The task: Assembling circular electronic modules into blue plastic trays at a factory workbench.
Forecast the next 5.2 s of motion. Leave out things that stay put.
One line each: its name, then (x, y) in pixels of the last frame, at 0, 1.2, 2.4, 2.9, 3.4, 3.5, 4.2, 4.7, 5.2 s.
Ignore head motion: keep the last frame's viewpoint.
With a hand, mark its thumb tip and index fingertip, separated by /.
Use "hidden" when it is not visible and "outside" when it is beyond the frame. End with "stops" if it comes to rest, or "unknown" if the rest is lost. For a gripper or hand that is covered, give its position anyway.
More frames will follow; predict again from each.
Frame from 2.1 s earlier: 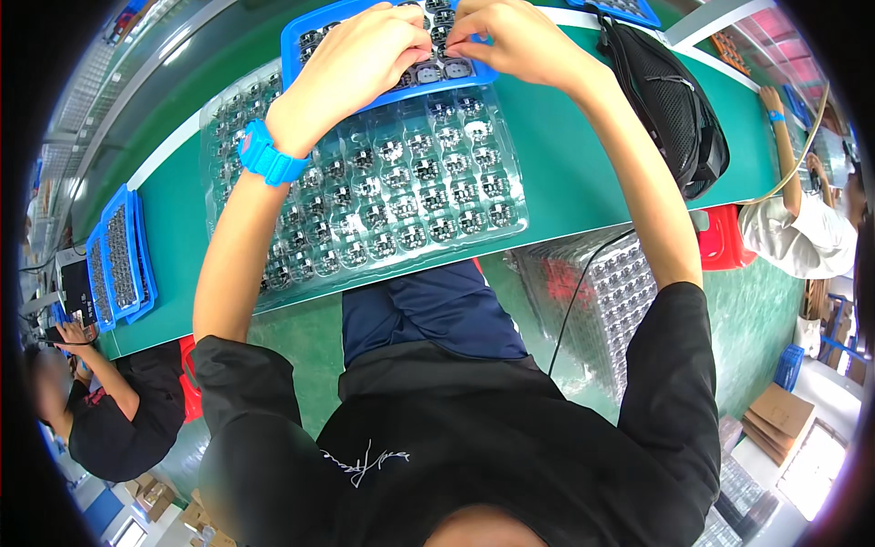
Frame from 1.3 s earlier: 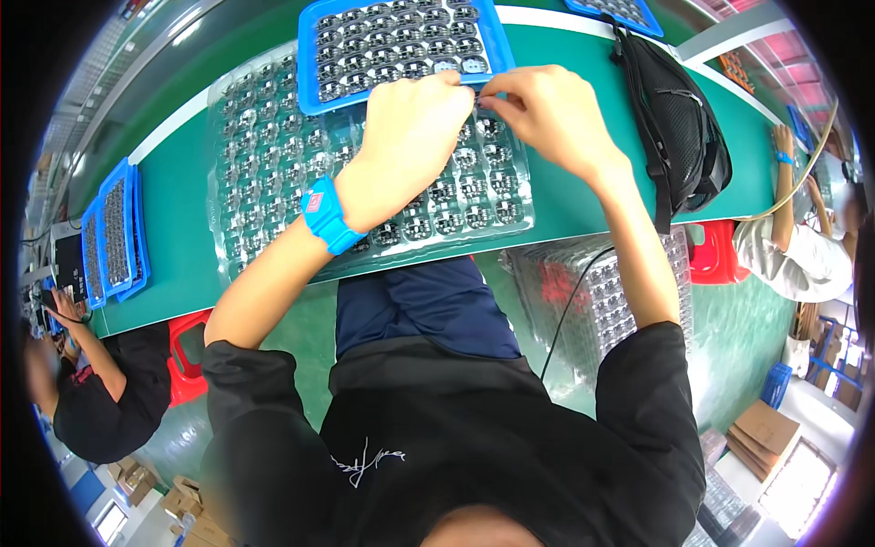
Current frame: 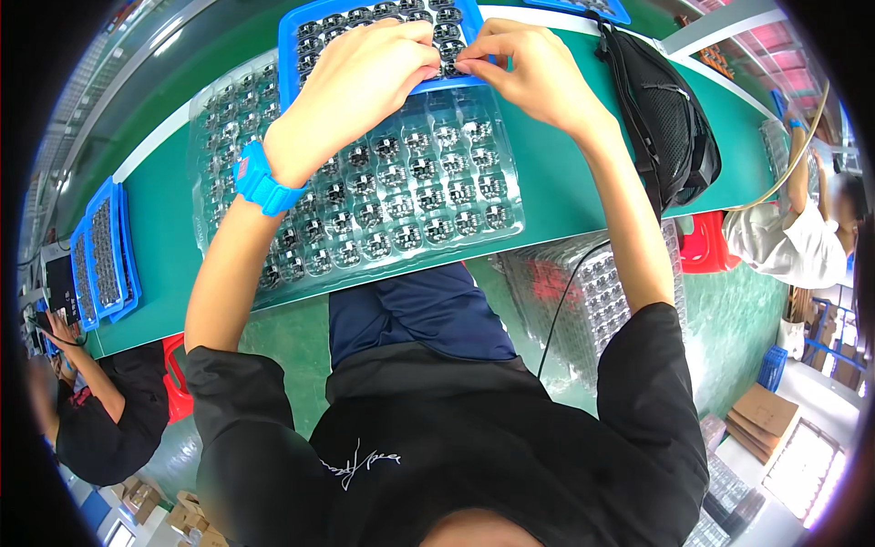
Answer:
blue plastic tray of round modules: (383, 45) (383, 45) (383, 45) (383, 45) (383, 45) (383, 45) (376, 48) (368, 38) outside
blue plastic tray of round housings: (580, 4) (580, 4) (580, 4) (580, 4) (580, 4) (580, 4) (580, 4) outside outside
left hand: (426, 71)/(422, 63) (287, 147)/(300, 131) (296, 192)/(323, 177) (285, 187)/(311, 169) (269, 142)/(291, 135) (267, 134)/(285, 129) (292, 76)/(297, 88) (295, 78)/(299, 91) (248, 18)/(253, 34)
right hand: (466, 67)/(464, 60) (457, 31)/(456, 24) (471, 17)/(474, 9) (470, 24)/(467, 15) (466, 25)/(467, 18) (468, 26)/(469, 20) outside outside outside

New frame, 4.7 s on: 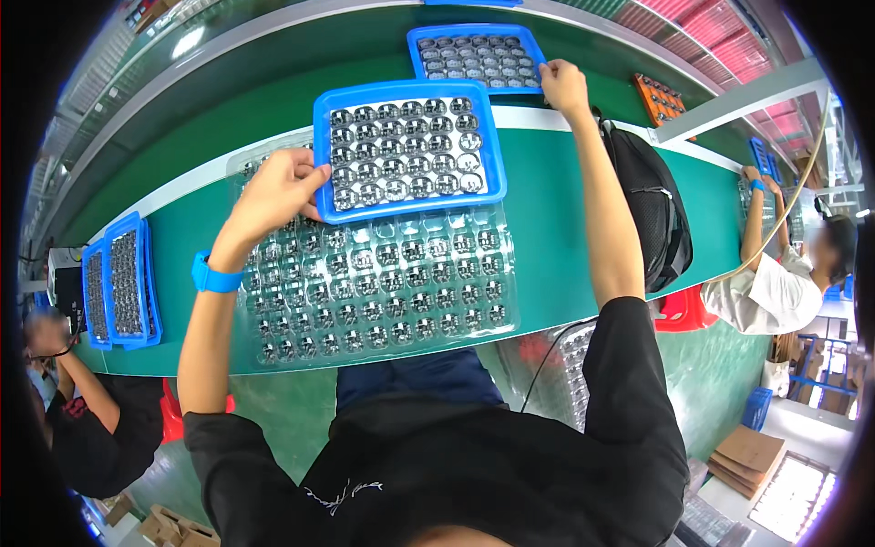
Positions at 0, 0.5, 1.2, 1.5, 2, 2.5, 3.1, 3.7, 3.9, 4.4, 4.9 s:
blue plastic tray of round modules: (406, 150) (354, 59) (326, 74) (244, 176) stops
blue plastic tray of round housings: (477, 60) (568, 48) (439, 157) (425, 170) (414, 178) stops
round black circuit module: hidden hidden hidden hidden (376, 251) (346, 146) (354, 135) (348, 149) stops
round black circuit module: hidden hidden hidden hidden (397, 252) (369, 145) stops
round black circuit module: hidden hidden hidden hidden hidden hidden hidden hidden (416, 258) (427, 247) (351, 161)
round black circuit module: hidden hidden hidden hidden hidden hidden hidden hidden (442, 252) (445, 241) (372, 164)
left hand: (332, 165)/(333, 173) (286, 83)/(288, 98) (267, 76)/(266, 82) (294, 170)/(294, 164) (365, 259)/(362, 252) (338, 153)/(333, 142) (344, 133)/(343, 124) (361, 150)/(354, 136) (406, 257)/(403, 240) (413, 252)/(404, 243) (345, 159)/(338, 155)
right hand: (539, 63)/(545, 68) (632, 75)/(631, 84) (532, 160)/(533, 164) (511, 168)/(517, 170) (398, 253)/(404, 241) (395, 146)/(392, 136) (384, 131)/(380, 120) (397, 140)/(399, 129) (450, 239)/(456, 227) (454, 235)/(451, 226) (387, 151)/(385, 141)

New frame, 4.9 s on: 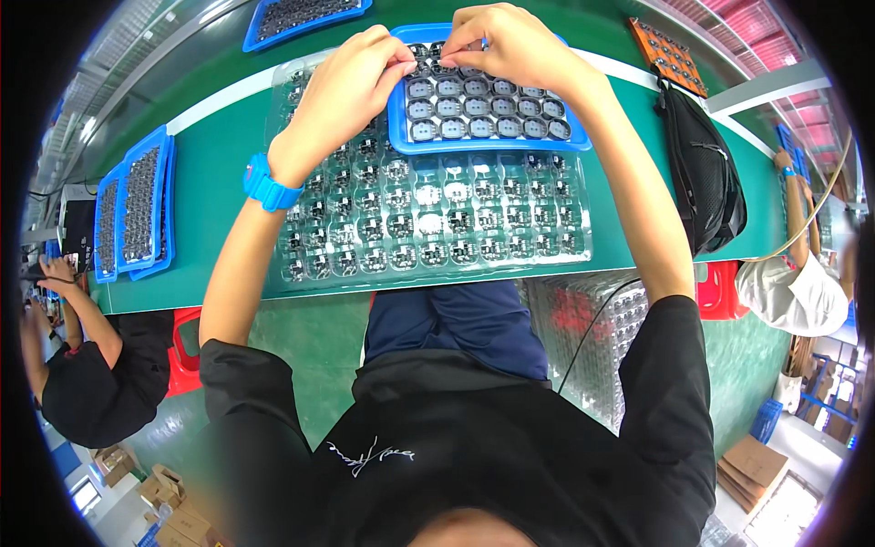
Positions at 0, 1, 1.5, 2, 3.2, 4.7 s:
round black circuit module: hidden hidden (539, 170) (547, 147) (420, 88) (423, 91)
round black circuit module: hidden hidden (555, 167) (565, 150) (446, 86) (447, 88)
left hand: (410, 65)/(401, 63) (420, 67)/(413, 59) (539, 179)/(529, 164) (531, 142)/(519, 130) (426, 90)/(428, 81) (424, 103)/(417, 94)
right hand: (459, 58)/(457, 49) (453, 66)/(451, 60) (571, 165)/(572, 150) (569, 148)/(566, 140) (459, 81)/(459, 74) (459, 95)/(462, 85)

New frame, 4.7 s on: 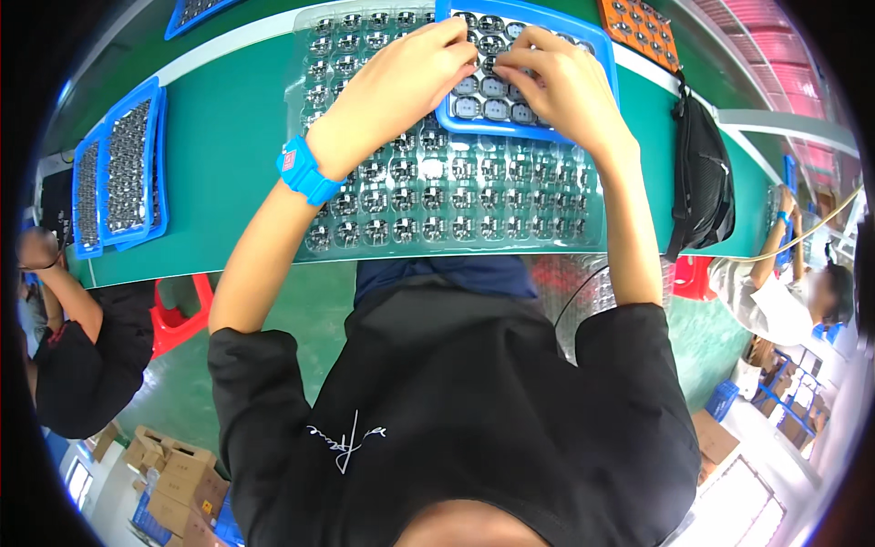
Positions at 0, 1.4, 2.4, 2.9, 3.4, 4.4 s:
round black circuit module: hidden (461, 171) (472, 80) (474, 79) (471, 79) (486, 82)
round black circuit module: hidden (489, 174) (500, 84) (518, 93) (507, 90) (518, 90)
left hand: (466, 75)/(461, 64) (450, 170)/(446, 162) (460, 79)/(460, 70) (461, 80)/(463, 72) (460, 80)/(461, 70) (513, 168)/(514, 157)
right hand: (503, 73)/(505, 62) (481, 175)/(484, 169) (503, 87)/(505, 79) (520, 89)/(515, 79) (510, 84)/(508, 78) (563, 167)/(566, 159)

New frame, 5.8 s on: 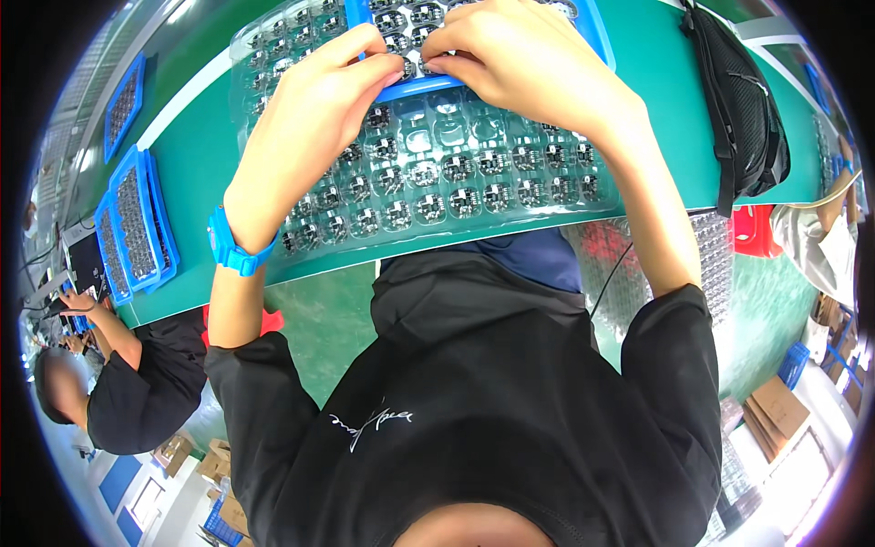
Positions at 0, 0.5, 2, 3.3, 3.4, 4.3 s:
round black circuit module: hidden hidden (424, 172) (424, 172) (427, 150) outside
round black circuit module: hidden hidden (459, 167) (459, 167) (459, 167) outside
left hand: (391, 82)/(395, 65) (391, 74)/(401, 57) outside outside (419, 113)/(411, 91) outside
right hand: (449, 60)/(450, 56) (446, 55)/(453, 55) outside outside (507, 75)/(507, 53) outside

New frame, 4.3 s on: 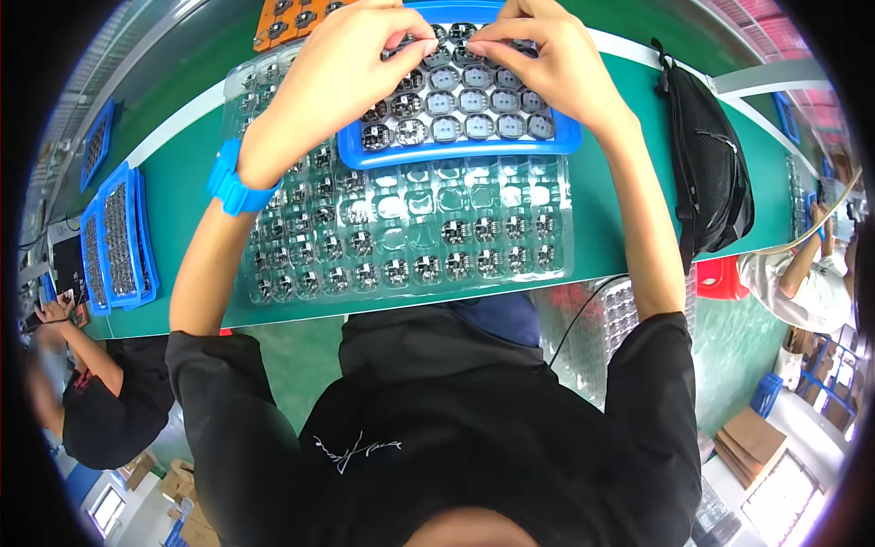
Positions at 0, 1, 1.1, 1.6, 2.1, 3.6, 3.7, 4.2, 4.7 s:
round black circuit module: (455, 231) (455, 231) (455, 231) (455, 231) (461, 232) (447, 74) (448, 77) (439, 76) hidden
round black circuit module: (487, 228) (487, 228) (487, 228) (487, 228) (489, 232) (478, 73) (480, 75) (473, 73) hidden
round black circuit module: (517, 227) (517, 227) (517, 227) (517, 227) (517, 227) (517, 227) (517, 227) (523, 222) (443, 105)
round black circuit module: (545, 226) (545, 226) (545, 226) (545, 226) (545, 226) (545, 226) (545, 226) (544, 220) (489, 107)
left hand: (429, 47)/(416, 42) (439, 53)/(425, 51) (441, 53)/(431, 48) (449, 128)/(445, 103) (456, 225)/(451, 211) (447, 78)/(436, 73) (455, 79)/(442, 72) (520, 243)/(512, 223) (444, 111)/(444, 99)
right hand: (486, 49)/(485, 38) (480, 54)/(480, 47) (481, 53)/(481, 46) (513, 92)/(510, 75) (504, 230)/(500, 221) (498, 73)/(492, 64) (498, 76)/(493, 65) (558, 243)/(558, 225) (512, 116)/(511, 104)

